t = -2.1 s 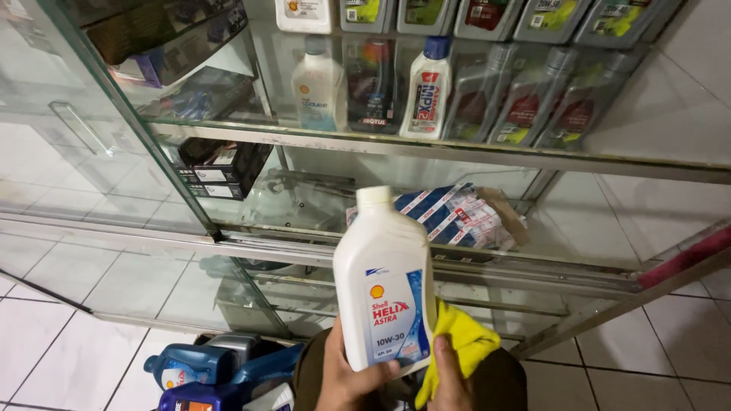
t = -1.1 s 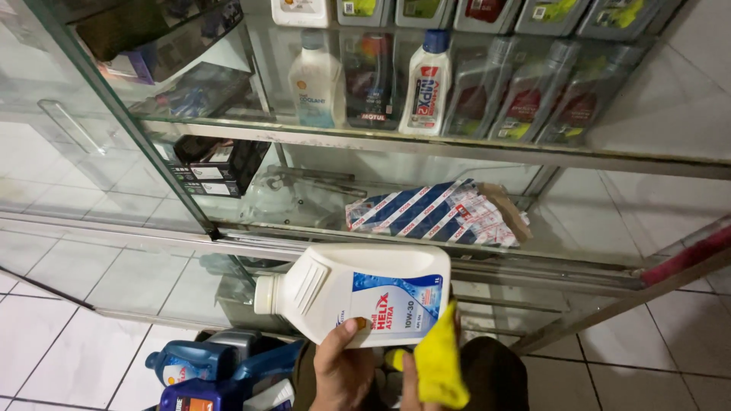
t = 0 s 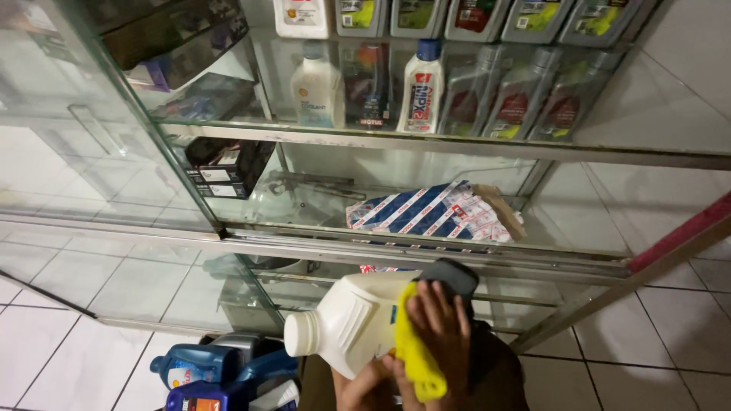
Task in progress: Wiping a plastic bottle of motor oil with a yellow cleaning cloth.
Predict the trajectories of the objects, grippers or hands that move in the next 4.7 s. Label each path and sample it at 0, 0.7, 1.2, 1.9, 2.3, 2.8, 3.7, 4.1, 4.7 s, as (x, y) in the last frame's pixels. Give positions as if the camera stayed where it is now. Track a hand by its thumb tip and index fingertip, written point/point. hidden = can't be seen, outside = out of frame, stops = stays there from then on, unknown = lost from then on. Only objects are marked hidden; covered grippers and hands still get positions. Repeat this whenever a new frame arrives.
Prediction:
white Shell Helix oil bottle: (371, 322) (350, 306) (358, 299) (357, 301) (384, 254) (391, 265) (398, 259) (403, 260) (385, 277)
yellow and gray cleaning cloth: (425, 331) (413, 340) (405, 289) (447, 291) (466, 295) (399, 309) (388, 279) (365, 283) (406, 283)
left hand: (384, 370)/(355, 322) (354, 349)/(335, 313) (368, 342)/(355, 289) (340, 326)/(339, 285) (409, 343)/(369, 267) (386, 333)/(374, 280) (375, 338)/(379, 291) (365, 348)/(366, 330) (373, 359)/(368, 284)
right hand: (388, 352)/(407, 300) (397, 330)/(407, 304) (383, 309)/(399, 259) (429, 303)/(426, 280) (444, 295)/(437, 280) (390, 339)/(395, 297) (362, 319)/(352, 275) (334, 321)/(330, 275) (397, 312)/(411, 263)

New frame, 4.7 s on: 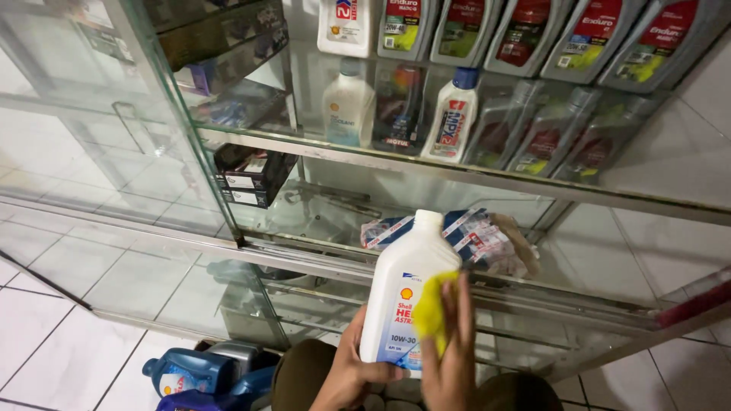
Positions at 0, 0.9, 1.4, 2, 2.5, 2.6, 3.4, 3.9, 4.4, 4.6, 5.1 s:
white Shell Helix oil bottle: (411, 299) (416, 299) (428, 324) (430, 325) (420, 320) (420, 313) (404, 292) (419, 309) (438, 334) (426, 319) (415, 325)
yellow and gray cleaning cloth: (434, 308) (446, 341) (476, 280) (445, 257) (441, 275) (412, 298) (423, 336) (468, 299) (501, 284) (491, 304) (477, 328)
left hand: (393, 383)/(392, 304) (398, 383)/(406, 318) (408, 397)/(416, 324) (407, 396)/(416, 327) (404, 383)/(408, 319) (404, 381)/(407, 317) (398, 368)/(385, 303) (408, 391)/(405, 320) (406, 408)/(427, 331) (405, 404)/(414, 327) (390, 359)/(379, 297)
right hand: (422, 337)/(441, 289) (438, 368)/(454, 307) (462, 292)/(478, 266) (419, 284)/(421, 243) (416, 323)/(408, 271) (383, 365)/(375, 304) (413, 348)/(435, 312) (460, 306)/(450, 304) (501, 295)/(478, 282) (488, 310)/(461, 293) (450, 373)/(443, 329)

